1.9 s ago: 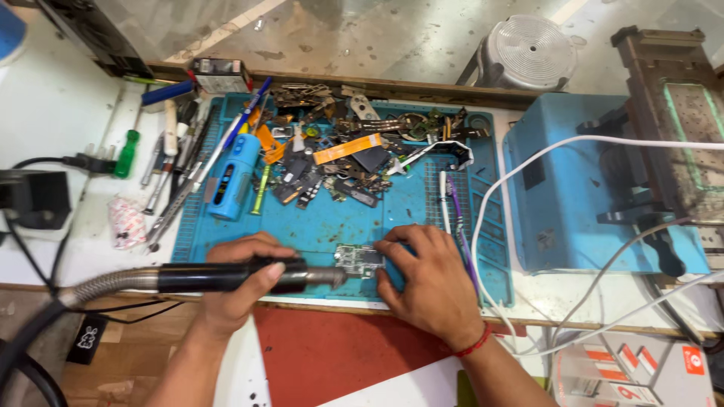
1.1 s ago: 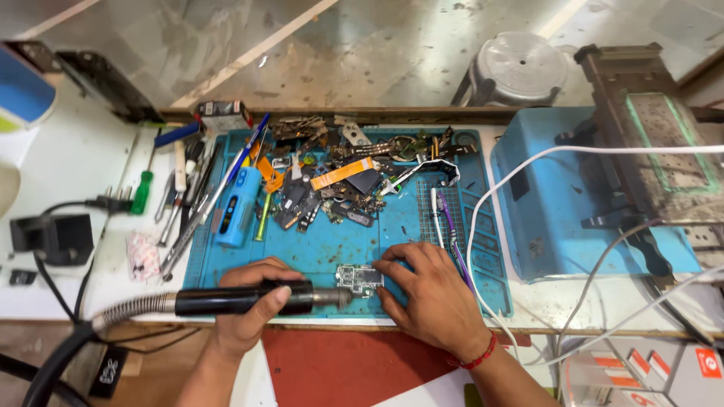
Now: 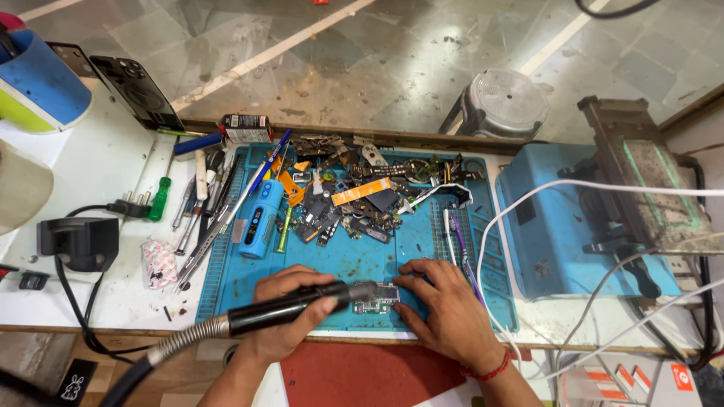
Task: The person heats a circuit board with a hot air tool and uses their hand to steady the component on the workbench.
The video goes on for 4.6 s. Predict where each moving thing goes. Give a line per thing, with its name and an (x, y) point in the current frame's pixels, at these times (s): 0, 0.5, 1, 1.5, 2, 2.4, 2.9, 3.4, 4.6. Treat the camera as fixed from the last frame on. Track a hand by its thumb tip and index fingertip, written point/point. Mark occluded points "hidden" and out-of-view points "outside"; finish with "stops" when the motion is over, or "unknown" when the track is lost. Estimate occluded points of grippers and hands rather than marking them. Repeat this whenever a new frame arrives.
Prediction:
black hot air gun: (288, 309) (289, 313) (286, 309) (283, 309) (279, 305) (285, 315) (277, 309) (279, 307) (267, 314)
left hand: (332, 304)/(331, 285) (333, 304)/(333, 285) (328, 302)/(330, 286) (327, 305)/(331, 286) (323, 305)/(327, 286) (329, 309)/(331, 290) (322, 305)/(326, 288) (321, 303)/(324, 288) (309, 310)/(317, 299)

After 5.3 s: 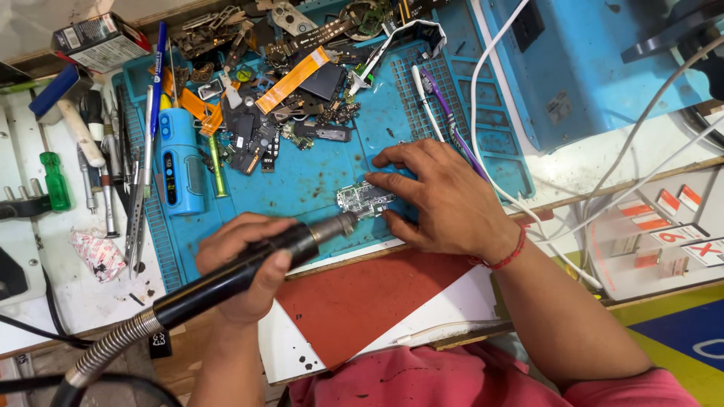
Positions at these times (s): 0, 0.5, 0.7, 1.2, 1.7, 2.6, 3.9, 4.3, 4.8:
black hot air gun: (240, 275) (235, 276) (245, 276) (241, 264) (243, 263) (251, 265) stops
left hand: (282, 242)/(276, 220) (286, 247)/(281, 220) (292, 249)/(285, 219) (294, 247)/(287, 213) (300, 254)/(293, 217) (308, 267)/(300, 220) (310, 256)/(300, 216) (306, 252)/(295, 211) (303, 249)/(293, 210)

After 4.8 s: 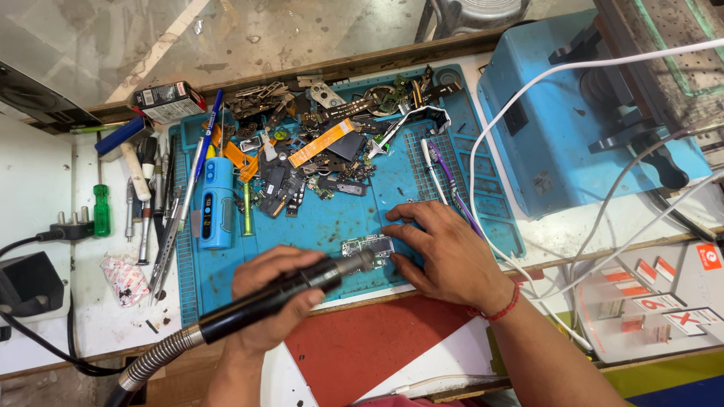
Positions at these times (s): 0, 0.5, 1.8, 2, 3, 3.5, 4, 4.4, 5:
black hot air gun: (271, 300) (269, 298) (264, 308) (266, 306) (240, 292) (241, 299) (245, 314) (240, 309) (247, 317)
left hand: (319, 287)/(312, 251) (319, 287)/(312, 253) (313, 289)/(310, 263) (309, 282)/(305, 260) (283, 266)/(289, 258) (296, 275)/(296, 263) (283, 292)/(287, 273) (285, 283)/(287, 266) (300, 281)/(295, 263)

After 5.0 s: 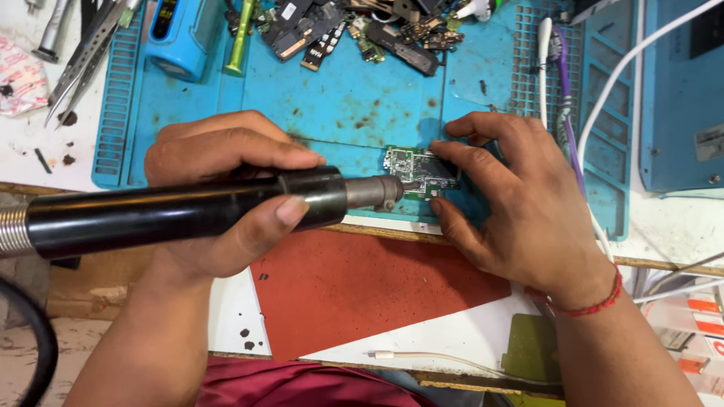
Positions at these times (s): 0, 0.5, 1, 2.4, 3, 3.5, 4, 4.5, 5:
black hot air gun: (192, 211) (193, 214) (191, 200) (210, 210) (215, 224) (216, 216) (220, 197) (208, 203) (203, 201)
left hand: (296, 181)/(295, 150) (293, 192)/(298, 156) (293, 185)/(297, 152) (311, 213)/(307, 169) (309, 213)/(308, 165) (307, 210)/(306, 161) (313, 212)/(311, 162) (298, 218)/(301, 162) (291, 218)/(304, 166)

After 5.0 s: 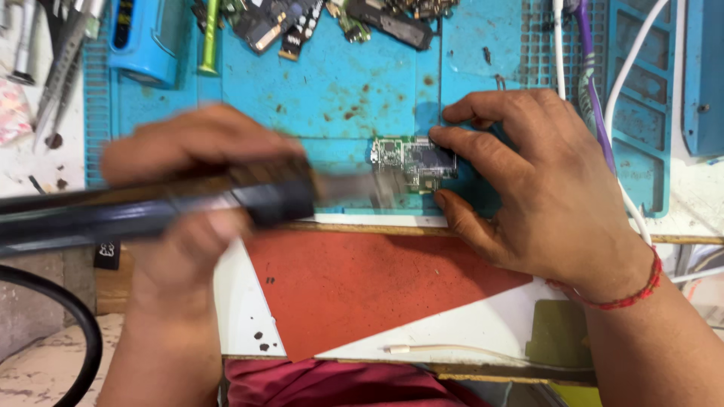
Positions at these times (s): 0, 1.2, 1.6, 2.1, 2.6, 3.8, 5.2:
black hot air gun: (153, 213) (171, 223) (146, 213) outside (175, 74) (207, 67) (166, 33)
left hand: (255, 226)/(277, 160) (267, 210)/(282, 154) (260, 203)/(266, 145) (154, 102)/(217, 76) (248, 48)/(295, 68) (283, 43)/(325, 83) (217, 15)/(293, 75)

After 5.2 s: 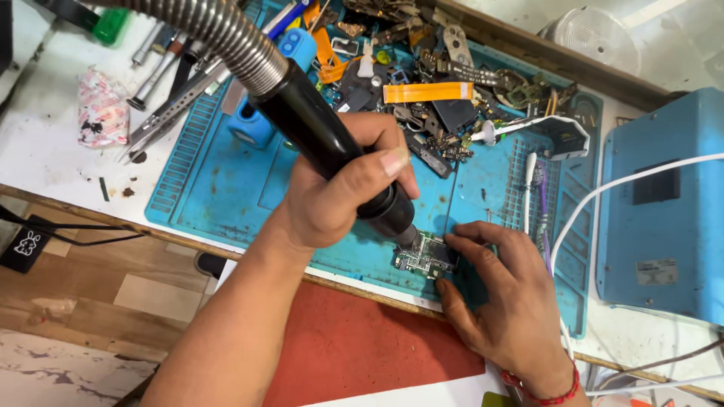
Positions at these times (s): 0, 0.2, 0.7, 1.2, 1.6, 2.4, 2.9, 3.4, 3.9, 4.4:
black hot air gun: (336, 150) (310, 136) (310, 154) (315, 149) (310, 148) (331, 164) (329, 167) (327, 172) (338, 181) (338, 183)
left hand: (386, 159)/(391, 190) (372, 140)/(382, 179) (373, 157)/(383, 186) (371, 148)/(376, 186) (370, 146)/(376, 184) (396, 152)/(402, 187) (397, 163)/(399, 199) (399, 169)/(402, 198) (402, 183)/(394, 206) (409, 183)/(409, 205)
right hand: (444, 285)/(451, 239) (444, 285)/(455, 240) (444, 289)/(454, 242) (442, 290)/(453, 245) (445, 291)/(453, 244) (448, 292)/(458, 247) (456, 279)/(462, 243) stops

